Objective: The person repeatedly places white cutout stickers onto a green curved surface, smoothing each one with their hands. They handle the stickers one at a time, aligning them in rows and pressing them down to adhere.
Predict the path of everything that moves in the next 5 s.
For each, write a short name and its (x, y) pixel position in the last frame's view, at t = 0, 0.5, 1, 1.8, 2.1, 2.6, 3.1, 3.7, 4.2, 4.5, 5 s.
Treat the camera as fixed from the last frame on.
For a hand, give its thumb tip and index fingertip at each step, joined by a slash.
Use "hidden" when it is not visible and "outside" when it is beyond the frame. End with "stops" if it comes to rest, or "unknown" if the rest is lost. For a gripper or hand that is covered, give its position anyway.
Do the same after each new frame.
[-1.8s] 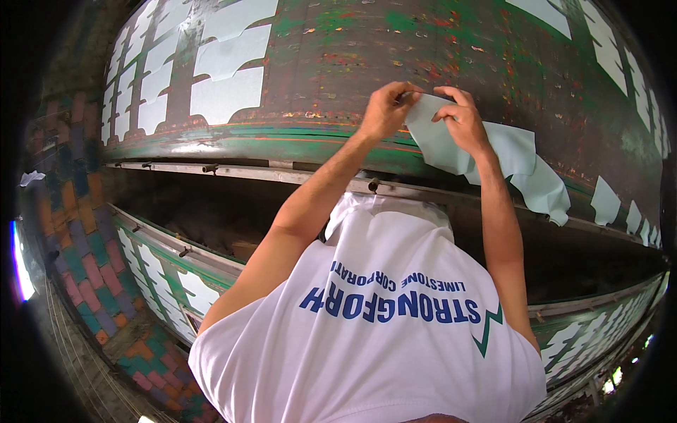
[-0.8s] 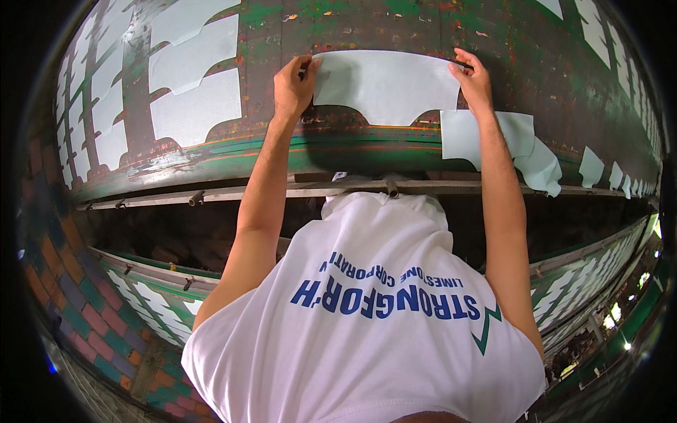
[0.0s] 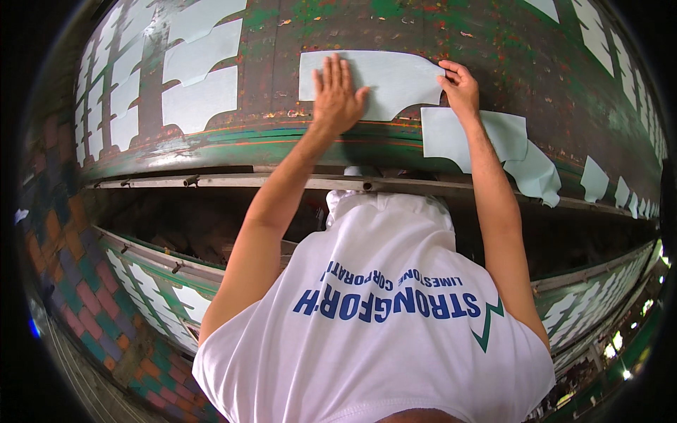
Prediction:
white cutout piece: (463, 137) (463, 137) (466, 135) (474, 140) (477, 140) (380, 42) (377, 26) (386, 21) stops
left hand: (368, 88)/(343, 60) (453, 102)/(434, 66) (421, 99)/(422, 92) (428, 126)/(431, 124) (437, 138)/(445, 133) (317, 25)/(316, 20) (318, 20)/(312, 11) (408, 32)/(383, 5) (499, 135)/(498, 128) (510, 158)/(508, 129) (457, 104)/(453, 85)
right hand: (438, 76)/(442, 62) (497, 106)/(495, 98) (495, 119)/(496, 112) (504, 115)/(505, 114) (508, 111)/(509, 112) (450, 39)/(440, 36) (436, 28)/(436, 14) (516, 114)/(512, 104) (518, 133)/(512, 125) (510, 128)/(511, 125) (474, 119)/(472, 121)

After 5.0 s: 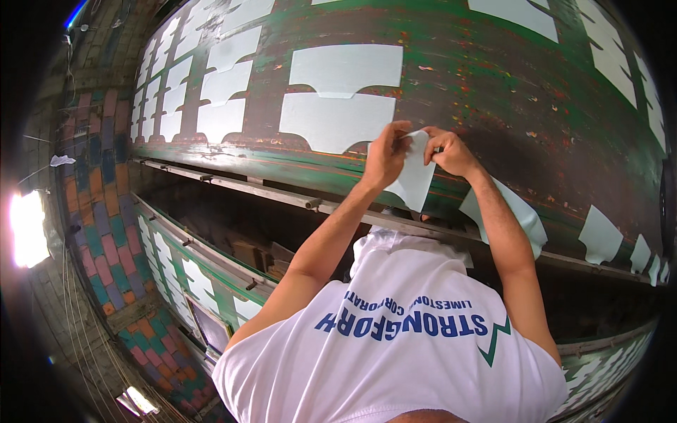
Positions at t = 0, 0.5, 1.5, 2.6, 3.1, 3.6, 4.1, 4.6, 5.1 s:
white cutout piece: (413, 171) (333, 86) (346, 24) (359, 23) stops
white cutout piece: (518, 217) (518, 217) (518, 217) (514, 225) (538, 238) (563, 238) (584, 234) (588, 237) (580, 234)
left hand: (407, 139)/(402, 121) (284, 64)/(286, 61) (370, 24)/(351, 11) (488, 193)/(492, 181) (490, 194)/(495, 188) (514, 197)/(512, 191) (548, 191)/(550, 182) (481, 119)/(477, 111) (503, 139)/(496, 139)
right hand: (427, 155)/(422, 157) (411, 94)/(402, 92) (404, 37)/(409, 23) (525, 241)/(530, 234) (537, 234)/(537, 228) (580, 235)/(582, 237) (604, 224)/(605, 222) (595, 221)/(596, 217) (595, 216)/(595, 211)

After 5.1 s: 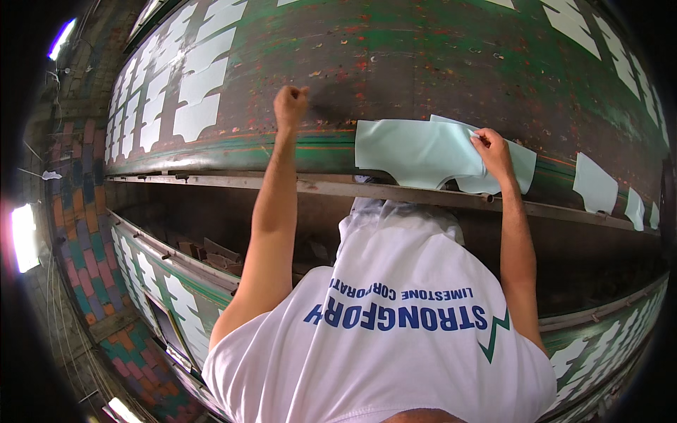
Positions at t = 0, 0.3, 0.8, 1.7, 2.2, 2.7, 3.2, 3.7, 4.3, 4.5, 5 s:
white cutout piece: (417, 151) (415, 151) (416, 151) (424, 153) (423, 151) (419, 151) (418, 151) (419, 152) (412, 162) (379, 131) (299, 108)
left hand: (307, 92)/(301, 95) (308, 91)/(304, 90) (295, 78)/(293, 77) (390, 154)/(391, 136) (389, 132)/(390, 120) (385, 124)/(382, 121) (382, 122)/(382, 121) (377, 129)/(380, 126) (362, 160)/(366, 157) (329, 136)/(330, 131) (257, 100)/(254, 98)
right hand: (473, 139)/(475, 135) (474, 136)/(476, 134) (475, 135)/(479, 138) (483, 134)/(482, 137) (483, 135)/(483, 131) (472, 135)/(471, 126) (473, 135)/(472, 127) (474, 134)/(474, 125) (489, 146)/(489, 144) (477, 121)/(477, 122) (367, 107)/(364, 87)

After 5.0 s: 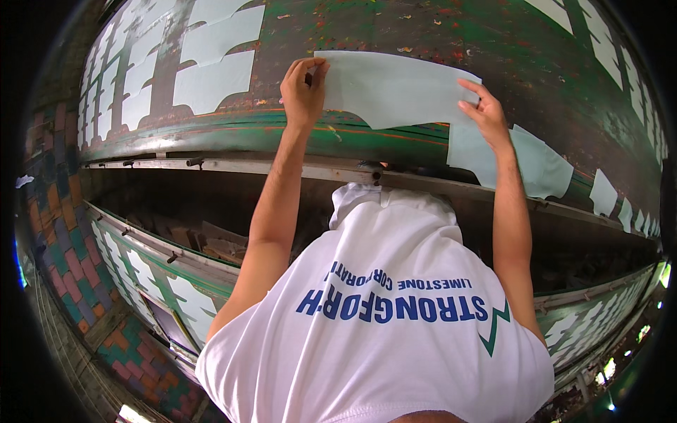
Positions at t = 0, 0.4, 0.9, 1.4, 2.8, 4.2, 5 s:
white cutout piece: (394, 89) (384, 77) stops
white cutout piece: (476, 151) (476, 151) (476, 151) (476, 151) (471, 148) (388, 35) (389, 24)
left hand: (326, 66)/(322, 64) (323, 58)/(321, 52) (339, 62)/(340, 52) (452, 93)/(441, 61) (445, 116)/(437, 115) (333, 13)/(325, 17) (347, 16)/(323, 3)
right hand: (461, 103)/(459, 81) (446, 87)/(443, 63) (443, 87)/(443, 65) (479, 76)/(484, 66) (529, 151)/(527, 145) (452, 30)/(450, 32) (470, 41)/(467, 40)

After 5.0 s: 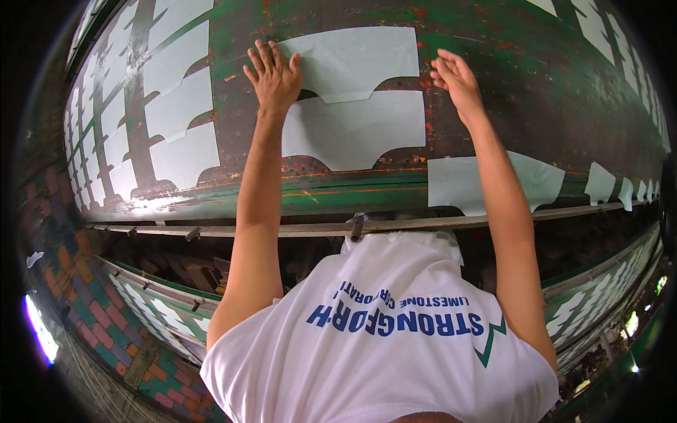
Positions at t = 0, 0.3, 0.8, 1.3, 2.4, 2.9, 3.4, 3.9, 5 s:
white cutout piece: (462, 184) (462, 184) (462, 184) (468, 181) (345, 31) (335, 8) (337, 1) stops
white cutout piece: (537, 181) (537, 181) (537, 181) (537, 181) (537, 181) (537, 181) (537, 181) (514, 178) (538, 186)
left hand: (297, 55)/(269, 43) (400, 51)/(367, 25) (434, 150)/(426, 139) (429, 166)/(426, 154) (273, 30)/(280, 24) (276, 12)/outside (422, 19)/outside (300, 22)/(277, 11) (512, 178)/(509, 172)
right hand: (438, 59)/(436, 53) (459, 98)/(455, 88) (506, 155)/(501, 145) (497, 166)/(488, 169) (419, 19)/(410, 8) (402, 5)/outside (414, 18)/outside (545, 166)/(555, 155) (557, 175)/(556, 175)

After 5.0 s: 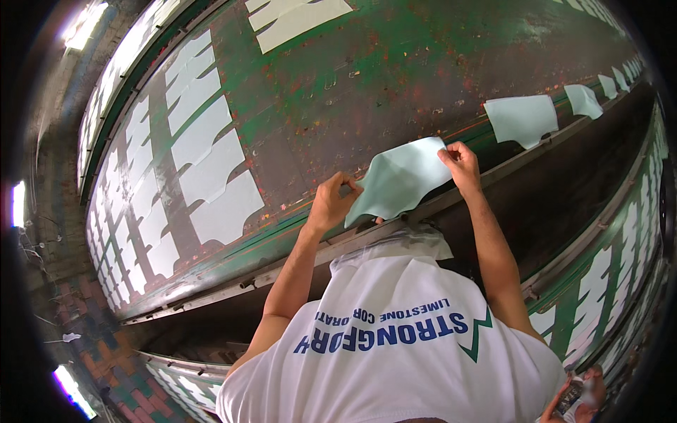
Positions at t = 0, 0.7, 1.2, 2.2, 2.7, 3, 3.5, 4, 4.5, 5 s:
white cutout piece: (402, 178) (489, 148) (488, 133) (439, 149) (368, 141) (363, 137) (362, 137) (366, 134) (352, 139) (352, 139)
white cutout piece: hidden hidden hidden (498, 130) (498, 130) (498, 130) (498, 130) (498, 130) (469, 145) (461, 149)
left hand: (359, 190)/(352, 186) (447, 161)/(448, 148) (439, 135)/(437, 132) (410, 137)/(409, 132) (309, 148)/(304, 149) (306, 140)/(301, 143) (306, 137)/(302, 143) (328, 145)/(308, 132) (413, 119)/(381, 103) (439, 136)/(436, 127)
right hand: (438, 151)/(443, 151) (521, 107)/(521, 115) (519, 104)/(520, 111) (442, 132)/(438, 135) (414, 111)/(406, 101) (413, 112)/(404, 96) (412, 110)/(403, 93) (414, 109)/(406, 91) (494, 105)/(487, 99) (494, 116)/(491, 111)

